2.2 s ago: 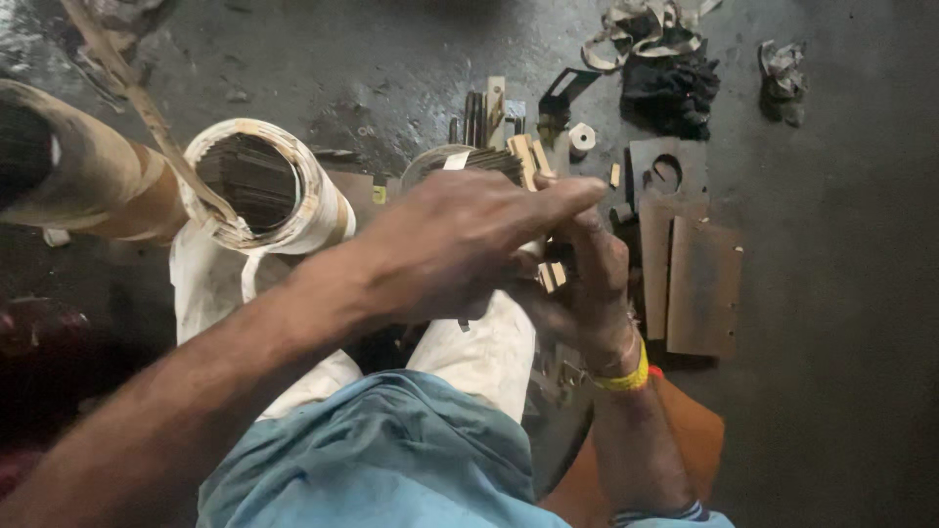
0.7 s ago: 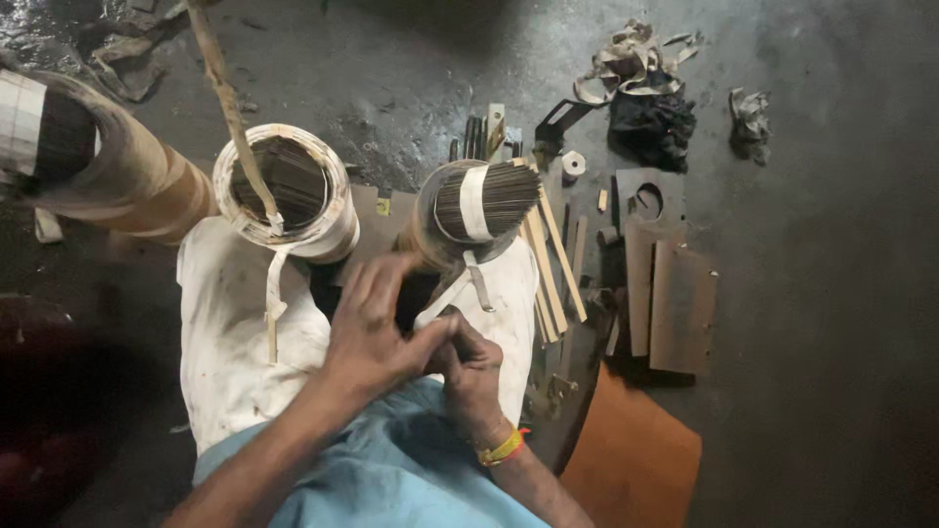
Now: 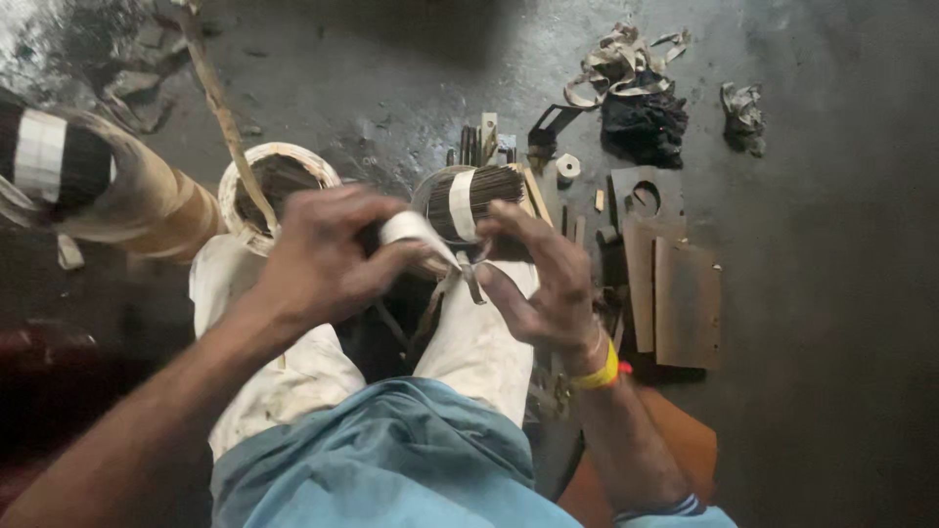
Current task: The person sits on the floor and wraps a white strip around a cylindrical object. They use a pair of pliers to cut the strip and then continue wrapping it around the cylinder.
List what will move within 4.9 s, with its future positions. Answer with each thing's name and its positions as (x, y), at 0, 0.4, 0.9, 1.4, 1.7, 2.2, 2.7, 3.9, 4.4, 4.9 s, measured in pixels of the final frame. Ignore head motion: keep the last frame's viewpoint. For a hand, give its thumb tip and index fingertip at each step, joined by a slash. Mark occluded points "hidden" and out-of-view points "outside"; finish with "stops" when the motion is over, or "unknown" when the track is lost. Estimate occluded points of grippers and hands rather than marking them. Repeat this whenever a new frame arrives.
white cloth tape roll: (403, 230) (477, 274) (541, 313) (417, 312) (399, 299) (375, 281) (518, 276) (415, 303) (461, 301) (512, 299)
short taped coil lead: (471, 279) (471, 279) (472, 293) (460, 276) (460, 276) (451, 272) hidden (450, 271) stops
left hand: (424, 255)/(417, 222) (544, 265)/(552, 235) (475, 319)/(487, 240) (446, 305)/(419, 252) (423, 313)/(397, 302) (406, 309)/(383, 278) (504, 288)/(492, 263) (413, 316)/(405, 289) (455, 310)/(447, 290) (463, 327)/(444, 284)
right hand: (485, 271)/(501, 205) (520, 269)/(558, 212) (536, 317)/(538, 285) (426, 333)/(424, 325) (457, 316)/(449, 291) (451, 325)/(453, 309) (488, 294)/(511, 237) (415, 328)/(412, 316) (455, 316)/(478, 250) (505, 309)/(508, 284)

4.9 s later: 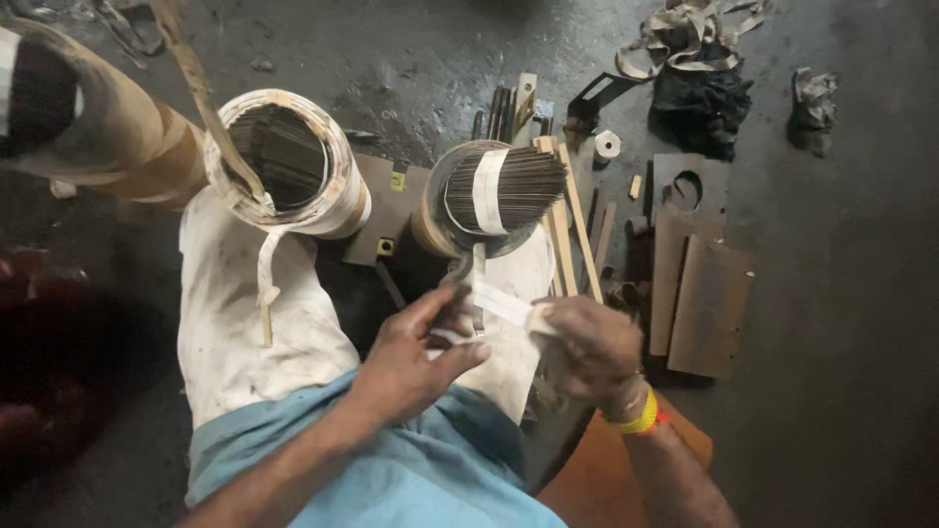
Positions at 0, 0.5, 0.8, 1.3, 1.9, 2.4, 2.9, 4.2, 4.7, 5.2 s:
white cloth tape roll: (544, 321) (466, 314) (429, 300) (487, 309) (550, 318) (504, 303) (462, 290) (498, 240) (518, 276) (488, 282)
short taped coil lead: (478, 285) (478, 285) (478, 285) (481, 285) (484, 285) (483, 274) (485, 270) (492, 299) (487, 271) (487, 271)
left hand: (484, 343)/(469, 289) (476, 331)/(480, 275) (430, 328)/(435, 285) (515, 339)/(540, 293) (485, 324)/(494, 356) (498, 317)/(497, 347) (458, 314)/(451, 267) (489, 257)/(481, 213) (442, 262)/(457, 235) (450, 253)/(457, 263)
right hand: (534, 328)/(544, 307) (470, 328)/(462, 310) (473, 339)/(469, 307) (487, 338)/(538, 251) (547, 336)/(538, 319) (500, 327)/(463, 297) (465, 316)/(447, 306) (473, 267)/(478, 202) (508, 293)/(527, 259) (484, 297)/(486, 266)

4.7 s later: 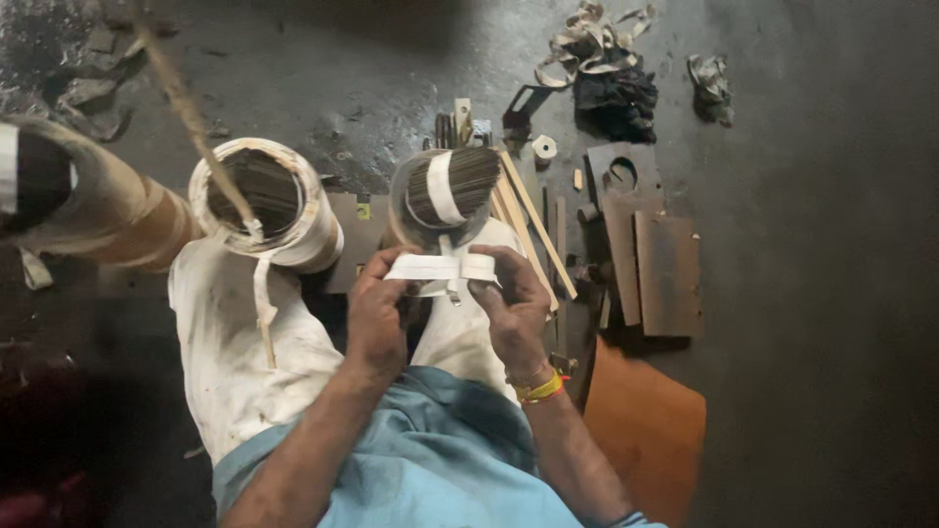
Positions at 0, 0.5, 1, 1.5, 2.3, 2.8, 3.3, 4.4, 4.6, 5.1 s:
white cloth tape roll: (478, 268) (455, 284) (454, 289) (454, 276) (445, 276) (436, 271) (447, 263) (489, 324) (484, 322) (482, 306)
left hand: (408, 270)/(416, 245) (415, 265)/(423, 274) (421, 268)/(427, 276) (419, 273)/(423, 274) (409, 269)/(428, 268) (410, 258)/(427, 267) (432, 253)/(435, 256) (481, 326)/(458, 296) (471, 305)/(459, 278) (474, 310)/(458, 261)
right hand: (473, 286)/(482, 252) (454, 297)/(450, 270) (451, 305)/(453, 270) (448, 300)/(458, 264) (447, 295)/(454, 256) (455, 284)/(457, 247) (448, 283)/(441, 243) (480, 342)/(497, 297) (477, 330)/(491, 295) (467, 316)/(460, 274)

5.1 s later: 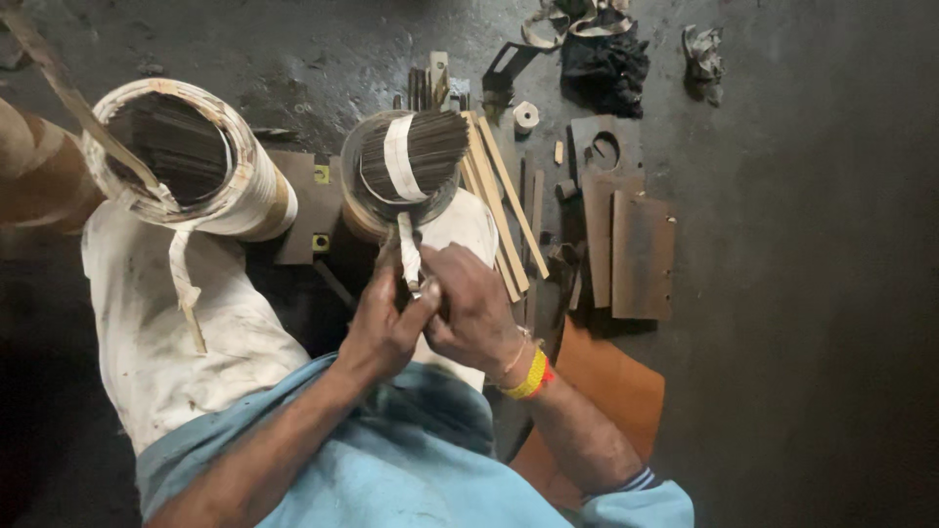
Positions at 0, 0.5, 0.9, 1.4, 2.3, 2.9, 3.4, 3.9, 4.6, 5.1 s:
white cloth tape roll: (449, 289) (449, 271) hidden hidden (435, 289) (474, 256) (473, 241) hidden hidden hidden
dark-handled pliers: hidden hidden hidden hidden hidden (515, 295) (462, 340) (453, 305) (467, 312) (453, 314)
left hand: (439, 294)/(425, 238) (425, 287)/(436, 316) (415, 286)/(417, 310) (406, 282)/(408, 309) (454, 302)/(457, 260) (494, 265)/(491, 237) (502, 245)/(473, 220) (508, 251)/(483, 225) (508, 262)/(516, 250) (498, 261)/(486, 256)
right hand: (431, 299)/(426, 253) (430, 274)/(438, 273) (421, 261)/(437, 280) (434, 261)/(444, 279) (517, 283)/(518, 257) (498, 308)/(527, 292) (439, 366)/(458, 368) (447, 331)/(446, 325) (420, 333)/(453, 337) (407, 353)/(437, 327)

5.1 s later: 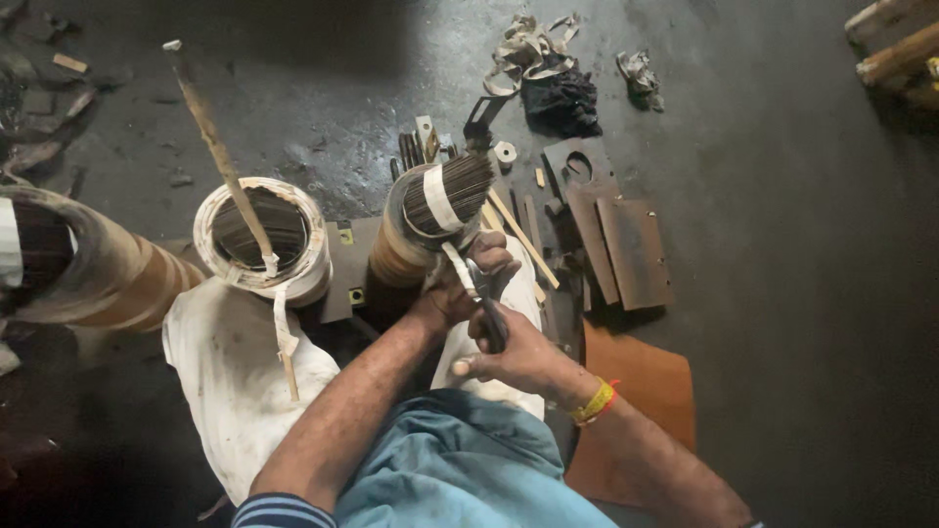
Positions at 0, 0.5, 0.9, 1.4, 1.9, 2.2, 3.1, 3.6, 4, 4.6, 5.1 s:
white cloth tape roll: hidden hidden hidden (424, 321) (405, 206) (336, 263) (390, 414) (385, 476) (364, 477) (391, 510) outside
dark-handled pliers: (490, 318) (491, 311) (493, 319) (503, 330) (492, 187) (585, 215) hidden hidden hidden hidden hidden
short taped coil lead: (459, 271) (459, 271) (459, 271) (459, 271) (450, 238) stops
long copper lead wire: hidden hidden hidden hidden (420, 324) (420, 324) (420, 324) (420, 324) (391, 409) (411, 399) (471, 406)
left hand: (517, 266)/(507, 263) (514, 263)/(498, 268) (512, 260)/(501, 264) (470, 322)/(428, 292) (457, 238)/(423, 174) (397, 258)/(368, 237) (414, 431)/(413, 398) (413, 501)/(365, 412) (394, 492)/(367, 423) (426, 516)/(419, 520) outside/(471, 523)
right hand: (460, 360)/(479, 334) (465, 350)/(472, 335) (462, 361)/(484, 352) (475, 327)/(502, 303) (449, 206)/(481, 191) (536, 221)/(537, 217) (508, 307)/(514, 299) (455, 389)/(459, 361) (421, 431)/(417, 441) (424, 338)/(416, 377) (456, 337)/(450, 384)

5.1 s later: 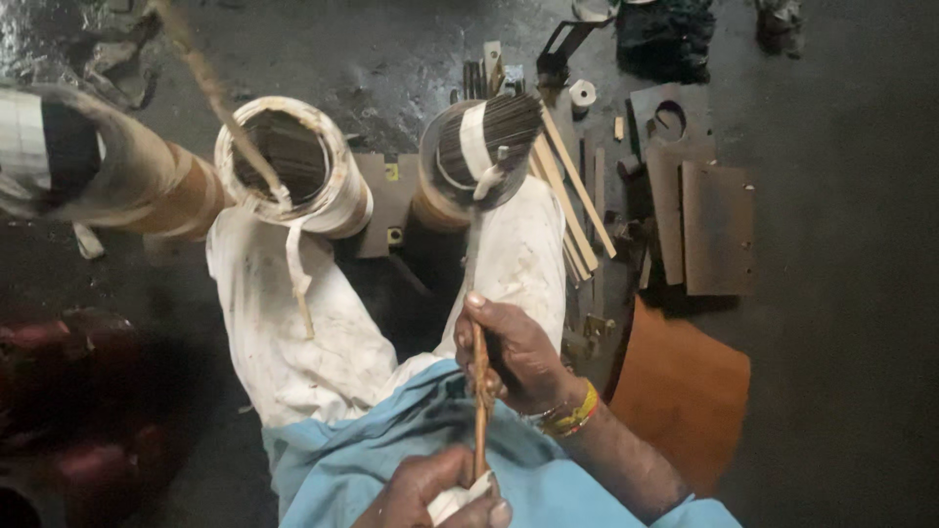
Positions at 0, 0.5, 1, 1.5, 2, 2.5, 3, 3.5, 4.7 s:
white cloth tape roll: (456, 502) (373, 328) (444, 272) (493, 236) (524, 220) (517, 242) (517, 250) (518, 247) (440, 238)
long copper lead wire: (481, 374) (468, 385) (468, 385) (468, 385) (468, 385) (468, 385) (468, 385) (468, 385) (500, 351)
left hand: (490, 499)/(471, 480) (309, 349)/(325, 258) (410, 277)/(400, 215) (418, 216)/(436, 214) (421, 208)/(426, 179) (443, 235)/(444, 210) (439, 249)/(451, 217) (460, 247)/(470, 234) (456, 228)/(496, 223)
right hand: (481, 295)/(467, 343) (496, 332)/(503, 287) (439, 292)/(461, 263) (489, 255)/(503, 220) (522, 233)/(525, 202) (516, 251)/(519, 219) (516, 257)/(517, 227) (521, 254)/(519, 223) (440, 255)/(465, 224)

